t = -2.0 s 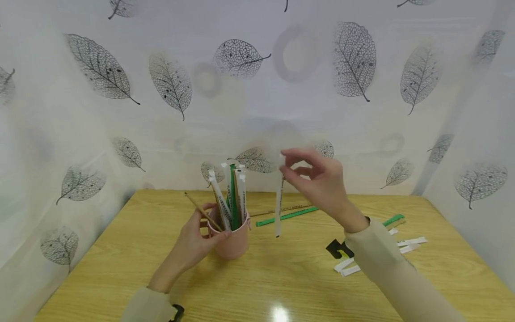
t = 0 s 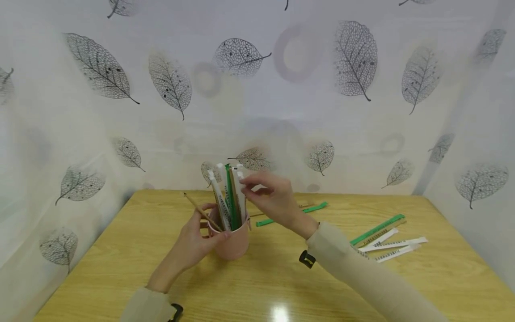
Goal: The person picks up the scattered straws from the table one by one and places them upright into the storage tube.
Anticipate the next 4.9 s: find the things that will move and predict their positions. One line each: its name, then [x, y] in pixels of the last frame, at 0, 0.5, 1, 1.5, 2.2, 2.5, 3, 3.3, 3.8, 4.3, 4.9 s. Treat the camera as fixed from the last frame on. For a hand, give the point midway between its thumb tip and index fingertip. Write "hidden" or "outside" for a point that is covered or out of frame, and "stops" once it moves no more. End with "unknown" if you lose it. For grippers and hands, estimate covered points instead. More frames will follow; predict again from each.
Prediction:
white paper-wrapped straw: [389, 245] [389, 245] [389, 245] [389, 245] [389, 245] [386, 245] [359, 239] [355, 236] [345, 216] [332, 197] [282, 184]
white paper-wrapped straw: [370, 246] [370, 246] [370, 246] [370, 246] [370, 246] [362, 253] [330, 250] stops
white paper-wrapped straw: [381, 259] [381, 259] [381, 259] [381, 259] [381, 259] [371, 261] [342, 251] [340, 257] stops
brown paper-wrapped straw: [377, 235] [377, 235] [377, 235] [377, 235] [377, 235] [398, 229] [354, 238] [358, 237] stops
right hand: [242, 189] [244, 194] [244, 194] [275, 212] [361, 257] [358, 255] [330, 253] [324, 235] [330, 210] [322, 183] [292, 154]

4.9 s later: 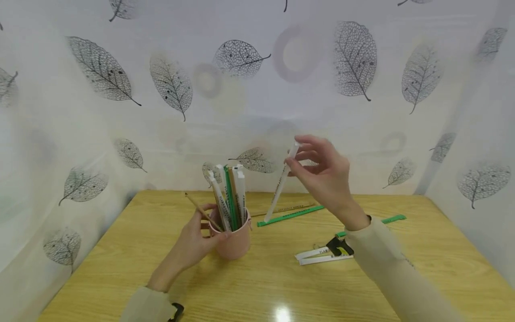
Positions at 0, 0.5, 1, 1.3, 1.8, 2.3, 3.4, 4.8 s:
white paper-wrapped straw: [281, 183] [250, 183] [243, 196] [242, 203] stops
white paper-wrapped straw: [327, 250] [327, 250] [327, 250] [327, 250] [327, 250] [327, 250] [327, 250] [322, 232]
right hand: [291, 154] [256, 154] [239, 175] [239, 187] [240, 196] [243, 192] [303, 251] [296, 228]

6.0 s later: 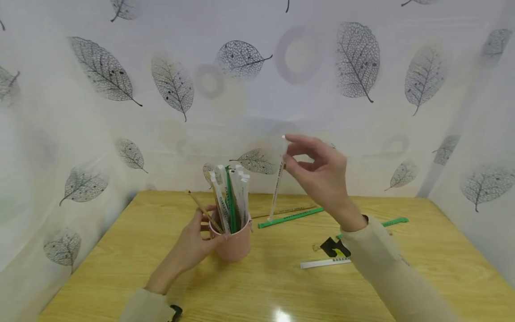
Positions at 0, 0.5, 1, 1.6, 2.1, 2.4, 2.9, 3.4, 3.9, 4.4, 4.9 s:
white paper-wrapped straw: [278, 179] [254, 178] [245, 195] [244, 205] stops
white paper-wrapped straw: [342, 260] [342, 260] [342, 260] [342, 260] [342, 260] [342, 260] [342, 260] [342, 260] [342, 260] [333, 266] [333, 268]
right hand: [286, 151] [263, 152] [247, 171] [244, 191] [245, 192] [244, 193] [246, 190] [259, 204] [301, 255] [317, 265] [315, 268]

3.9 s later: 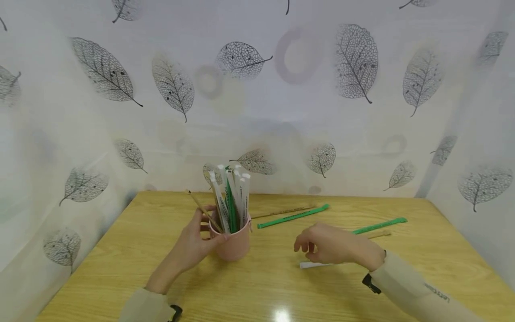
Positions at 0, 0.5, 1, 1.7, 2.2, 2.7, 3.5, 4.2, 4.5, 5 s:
white paper-wrapped straw: [329, 263] [332, 263] [332, 265] [338, 261] [316, 234] [293, 206] [262, 184] [248, 191] [245, 200] [241, 206]
right hand: [300, 254] [316, 265] [314, 268] [305, 248] [295, 209] [289, 180] [269, 154] [252, 166] [248, 177] [244, 196]

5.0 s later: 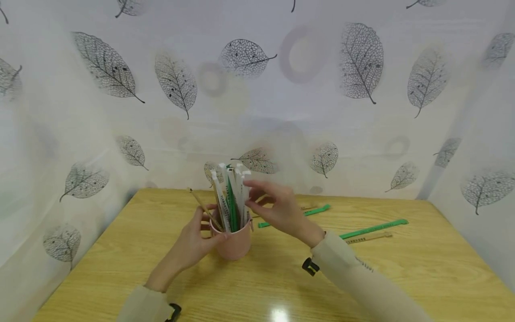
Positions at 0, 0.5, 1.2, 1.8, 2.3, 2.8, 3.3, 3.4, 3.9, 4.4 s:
brown paper-wrapped straw: [353, 241] [353, 241] [353, 241] [353, 241] [352, 243] [354, 248] [348, 242] [347, 238] [333, 217] [306, 199]
right hand: [246, 195] [247, 197] [299, 215] [331, 242] [326, 249] [322, 251] [324, 228] [324, 221] [317, 195] [304, 176]

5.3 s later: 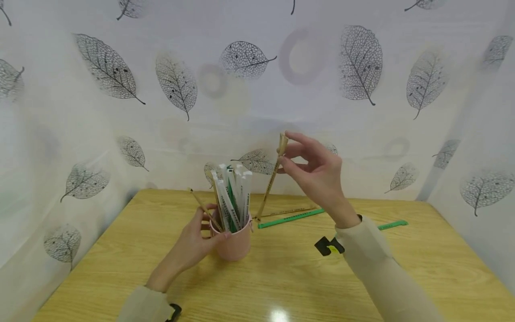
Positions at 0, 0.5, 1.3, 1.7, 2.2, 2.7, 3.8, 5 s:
brown paper-wrapped straw: [272, 177] [254, 183] [249, 200] [247, 207] stops
green paper-wrapped straw: [294, 217] [294, 217] [294, 217] [294, 217] [294, 217] [294, 217] [293, 222] [288, 199]
right hand: [283, 149] [260, 161] [248, 183] [246, 193] [244, 197] [259, 188] [266, 234] [280, 174]

